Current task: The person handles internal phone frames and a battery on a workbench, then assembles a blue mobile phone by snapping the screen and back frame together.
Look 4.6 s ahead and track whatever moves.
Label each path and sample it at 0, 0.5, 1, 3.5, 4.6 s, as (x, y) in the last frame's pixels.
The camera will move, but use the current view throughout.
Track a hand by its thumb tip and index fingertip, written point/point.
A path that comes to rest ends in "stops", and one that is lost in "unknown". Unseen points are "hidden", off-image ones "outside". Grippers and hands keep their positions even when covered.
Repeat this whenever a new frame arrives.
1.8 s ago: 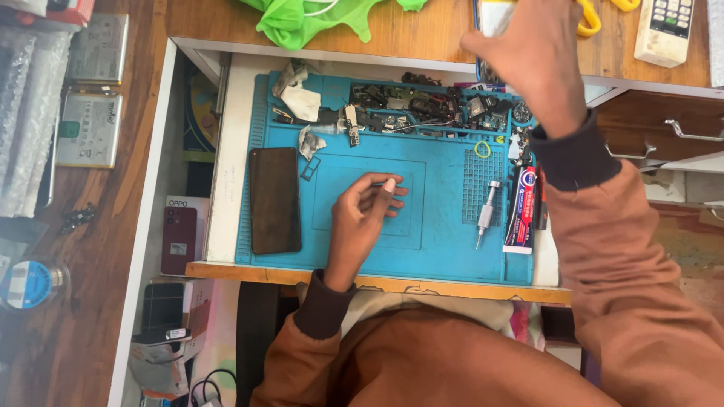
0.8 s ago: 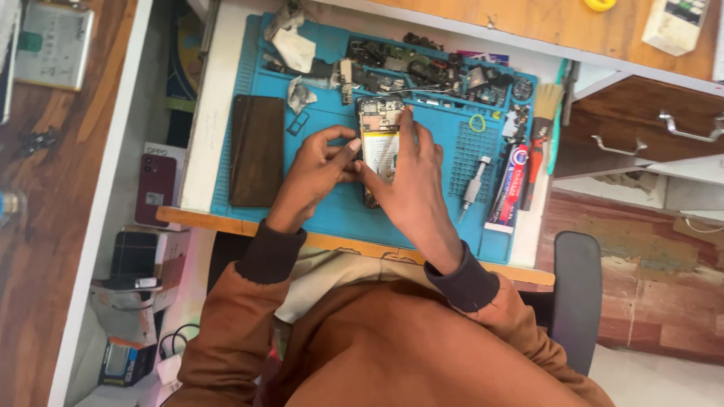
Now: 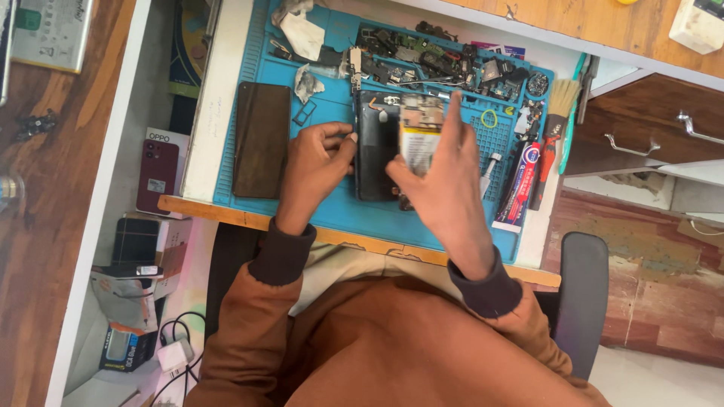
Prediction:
opened phone with exposed battery: (421, 145) (439, 158) (439, 156) (455, 142) (455, 142)
black phone back cover: (377, 147) (366, 142) (372, 135) (333, 124) (320, 130)
left hand: (357, 132)/(354, 123) (338, 134)/(330, 122) (406, 164)/(365, 113) (363, 155)/(327, 105) (346, 160)/(337, 123)
right hand: (396, 164)/(463, 93) (413, 178)/(460, 117) (417, 172)/(460, 118) unknown

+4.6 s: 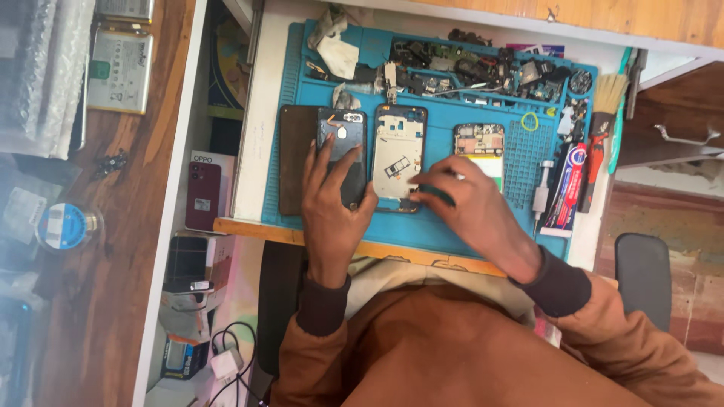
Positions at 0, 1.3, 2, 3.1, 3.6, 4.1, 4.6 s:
tiny black phone component: hidden (415, 180) (415, 182) (467, 139) (465, 135) (466, 138) hidden
left hand: (367, 185)/(356, 151) (404, 186)/(408, 169) (400, 180)/(399, 176) (408, 178)/(405, 169) (406, 178)/(403, 169) (406, 179)/(401, 171) (393, 170)/(390, 161)
right hand: (417, 198)/(416, 179) (423, 183)/(414, 170) (423, 190)/(416, 175) (488, 146)/(476, 136) (469, 141)/(468, 127) (467, 146)/(468, 127) (471, 138)/(473, 124)

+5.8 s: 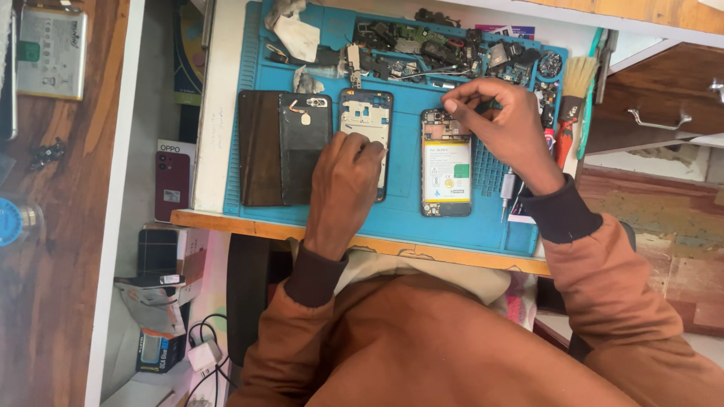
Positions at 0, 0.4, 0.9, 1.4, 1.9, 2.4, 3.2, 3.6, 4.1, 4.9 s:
SIM card tray: (358, 142) (358, 142) (358, 142) (358, 142) (358, 142) (358, 142) (358, 142) (358, 142) (358, 142) (355, 126)
left hand: (378, 156)/(379, 150) (395, 141)/(389, 141) (416, 126)/(417, 129) (415, 105)/(419, 95) (413, 122)/(418, 108) (416, 127)/(422, 113) (401, 117)/(421, 101) (361, 116)/(377, 98) (366, 162)/(354, 150) (350, 137)/(347, 125)
right hand: (450, 107)/(447, 100) (421, 146)/(415, 128) (431, 131)/(431, 120) (437, 115)/(438, 103) (435, 120)/(436, 108) (444, 110)/(445, 93) (433, 120)/(445, 90) (432, 118)/(438, 89) (433, 112)/(436, 87) (437, 113)/(436, 90)

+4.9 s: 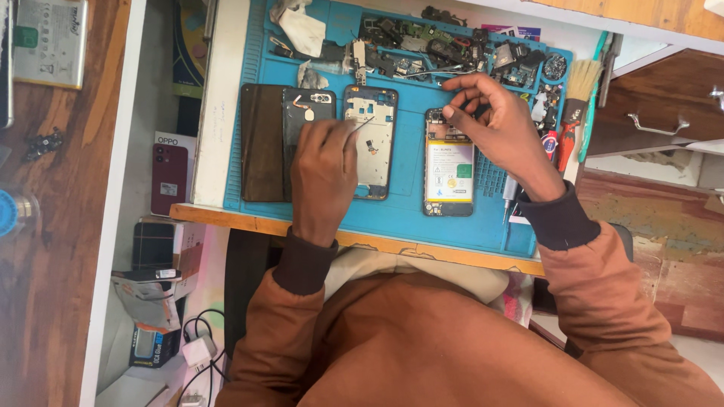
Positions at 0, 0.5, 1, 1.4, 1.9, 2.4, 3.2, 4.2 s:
tiny black phone component: (371, 147) (373, 147) (428, 148) (455, 120) (458, 105) (455, 107) (457, 105) hidden
left hand: (356, 136)/(354, 123) (374, 148)/(369, 143) (424, 149)/(418, 141) (456, 131)/(456, 109) (448, 139)/(451, 99) (449, 139)/(451, 101) (447, 138)/(453, 105) (434, 127)/(451, 103)
right hand: (445, 114)/(444, 90) (451, 109)/(449, 89) (439, 156)/(434, 144) (498, 103)/(503, 97) (469, 114)/(467, 104) (465, 112)/(466, 100) (478, 117)/(468, 106) (477, 130)/(466, 108)

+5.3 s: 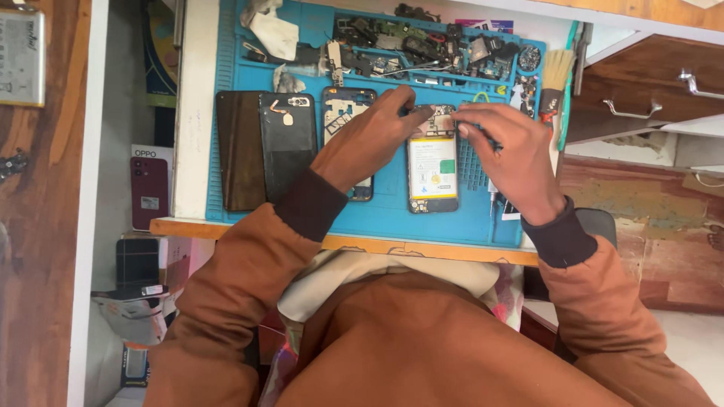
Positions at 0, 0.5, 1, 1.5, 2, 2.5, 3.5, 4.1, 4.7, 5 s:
opened phone with exposed battery: (432, 159) (432, 159) (432, 159) (432, 159) (432, 158) (433, 164) (419, 201) (433, 150) (423, 139) (423, 139)
left hand: (407, 128)/(429, 109) (403, 136)/(427, 122) (406, 136)/(426, 115) (400, 130)/(426, 116) (413, 137)/(431, 122) (389, 112)/(422, 92) (412, 248)/(428, 215) (435, 99)/(455, 115) (440, 105)/(445, 116) (441, 102)/(444, 115)
right hand: (464, 132)/(455, 118) (464, 156)/(454, 137) (470, 169)/(451, 131) (473, 161)/(454, 131) (450, 170)/(449, 139) (422, 205)/(457, 141) (454, 202)/(445, 184) (470, 155)/(461, 133) (459, 141)/(454, 138) (458, 142)/(452, 138)

